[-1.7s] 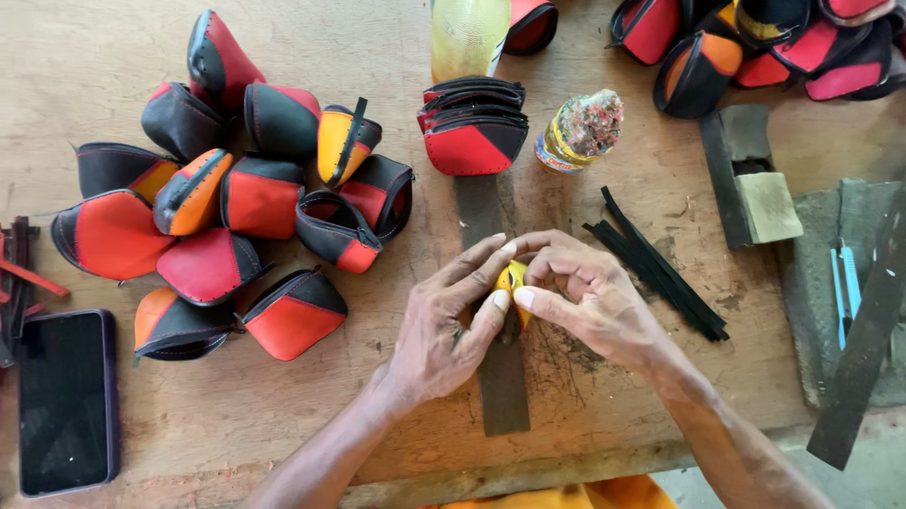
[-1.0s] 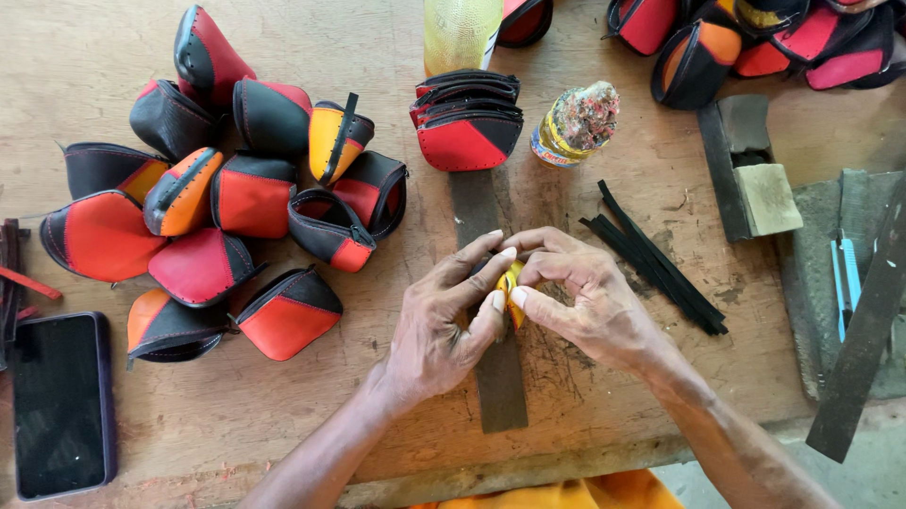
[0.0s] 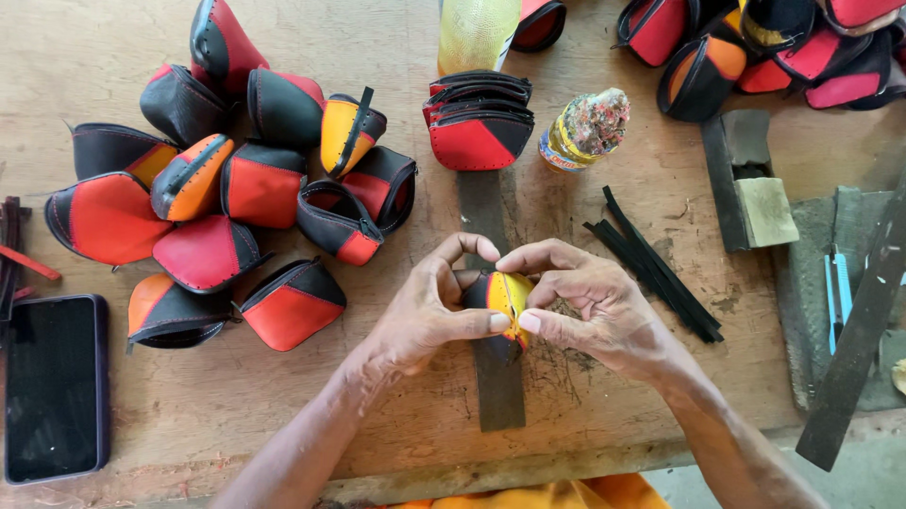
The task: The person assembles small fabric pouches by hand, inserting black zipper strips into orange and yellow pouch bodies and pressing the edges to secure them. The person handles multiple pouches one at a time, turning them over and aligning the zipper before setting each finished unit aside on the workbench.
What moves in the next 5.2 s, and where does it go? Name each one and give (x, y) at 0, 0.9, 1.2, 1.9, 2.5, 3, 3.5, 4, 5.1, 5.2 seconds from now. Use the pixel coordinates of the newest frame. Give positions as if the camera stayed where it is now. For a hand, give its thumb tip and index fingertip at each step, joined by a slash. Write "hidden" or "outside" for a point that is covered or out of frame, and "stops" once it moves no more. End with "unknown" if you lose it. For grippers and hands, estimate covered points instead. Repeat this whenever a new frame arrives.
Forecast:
yellow and black pouch: (500, 307) (504, 320) (505, 321) (509, 312) (498, 308) (493, 297) (496, 293) (488, 291) (494, 264) (492, 263)
left hand: (504, 325)/(494, 256) (510, 341)/(503, 302) (509, 343)/(506, 305) (513, 348)/(497, 301) (507, 338)/(517, 293) (509, 319)/(519, 279) (505, 311)/(515, 290) (488, 290)/(502, 269) (495, 279)/(487, 241) (494, 274)/(487, 243)
right hand: (530, 328)/(527, 325) (528, 346)/(524, 344) (529, 348)/(534, 343) (529, 349)/(541, 343) (523, 329)/(524, 334) (517, 311)/(524, 320) (519, 312)/(525, 316) (513, 300)/(518, 310) (512, 272)/(517, 236) (509, 267)/(515, 236)

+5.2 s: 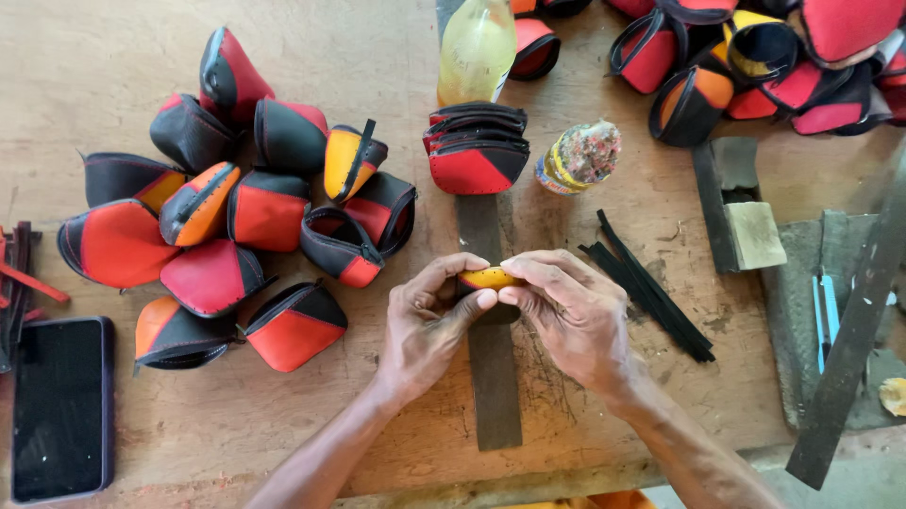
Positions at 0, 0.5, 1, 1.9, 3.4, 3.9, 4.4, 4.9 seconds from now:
yellow and black pouch: (488, 287) (484, 285) (487, 276) (483, 281) (492, 292) (484, 295) (501, 308) (501, 312)
left hand: (490, 297)/(484, 267) (489, 285)/(482, 265) (486, 294)/(472, 239) (485, 288)/(485, 255) (472, 274)/(481, 252) (456, 291)/(450, 271) (455, 268)/(496, 275) (469, 294)/(490, 280)
right hand: (504, 291)/(509, 262) (501, 274)/(501, 258) (507, 285)/(527, 245) (496, 285)/(512, 265) (520, 324)/(547, 258) (503, 333)/(523, 286) (511, 345)/(534, 285) (515, 361)/(530, 286)

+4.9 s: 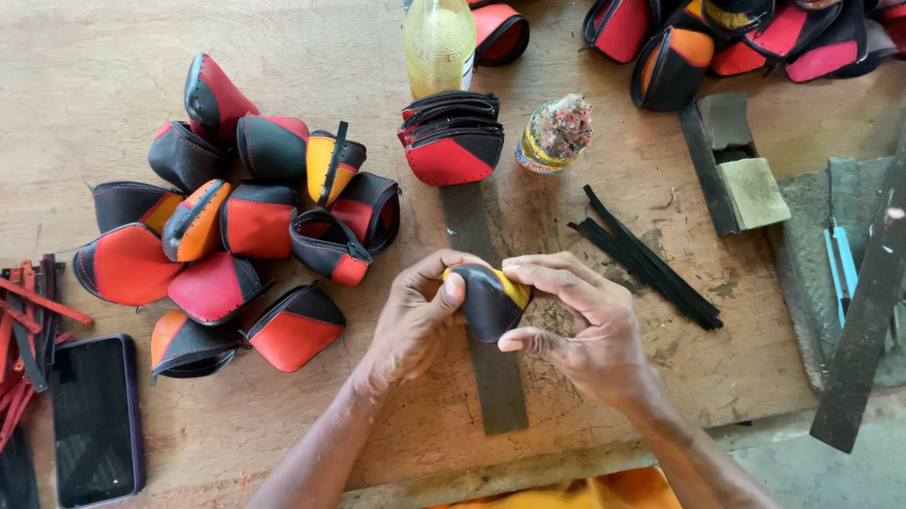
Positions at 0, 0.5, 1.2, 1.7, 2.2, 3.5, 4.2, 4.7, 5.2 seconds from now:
yellow and black pouch: (488, 298) (495, 277) (509, 294) (554, 330) (534, 268) stops
thin black strip: hidden hidden hidden (638, 262) hidden (550, 289) (603, 319) (605, 299) hidden
left hand: (456, 283)/(481, 269) (470, 297)/(473, 253) (494, 311)/(501, 263) (560, 326)/(578, 265) (536, 309)/(543, 269) (523, 298)/(522, 279) (522, 290)/(519, 278) (523, 295)/(523, 283) (521, 295)/(516, 274)
right hand: (502, 345)/(512, 270) (506, 311)/(517, 263) (580, 244)/(582, 212) (629, 230)/(626, 218) (590, 305)/(583, 285) (554, 289)/(561, 277) (634, 237)/(612, 249) (625, 239)/(609, 246) (564, 296)/(571, 286)

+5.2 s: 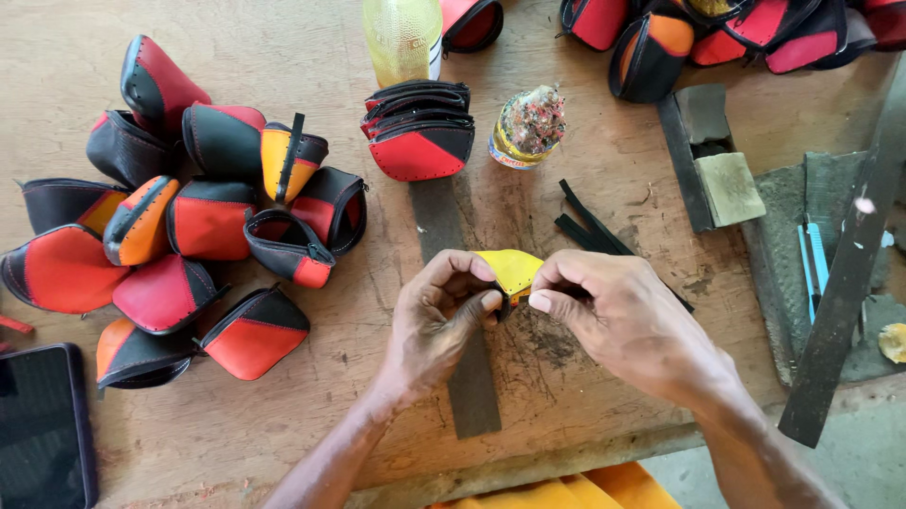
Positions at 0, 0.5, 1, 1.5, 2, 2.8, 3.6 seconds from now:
yellow and black pouch: (507, 277) (503, 279) (507, 278) (502, 285) (492, 284) (489, 285) (487, 303)
thin black strip: hidden hidden hidden (542, 316) (552, 287) (532, 280) (542, 305)
left hand: (494, 299)/(489, 277) (497, 302)/(490, 281) (499, 304)/(494, 285) (512, 317)/(503, 294) (486, 309)/(477, 287) (483, 311)/(472, 280) (492, 336)/(468, 292)
right hand: (538, 302)/(546, 290) (524, 300)/(531, 284) (519, 301)/(536, 291) (514, 337)/(529, 305) (552, 294)/(553, 284) (534, 280)/(531, 276) (535, 317)/(540, 306)

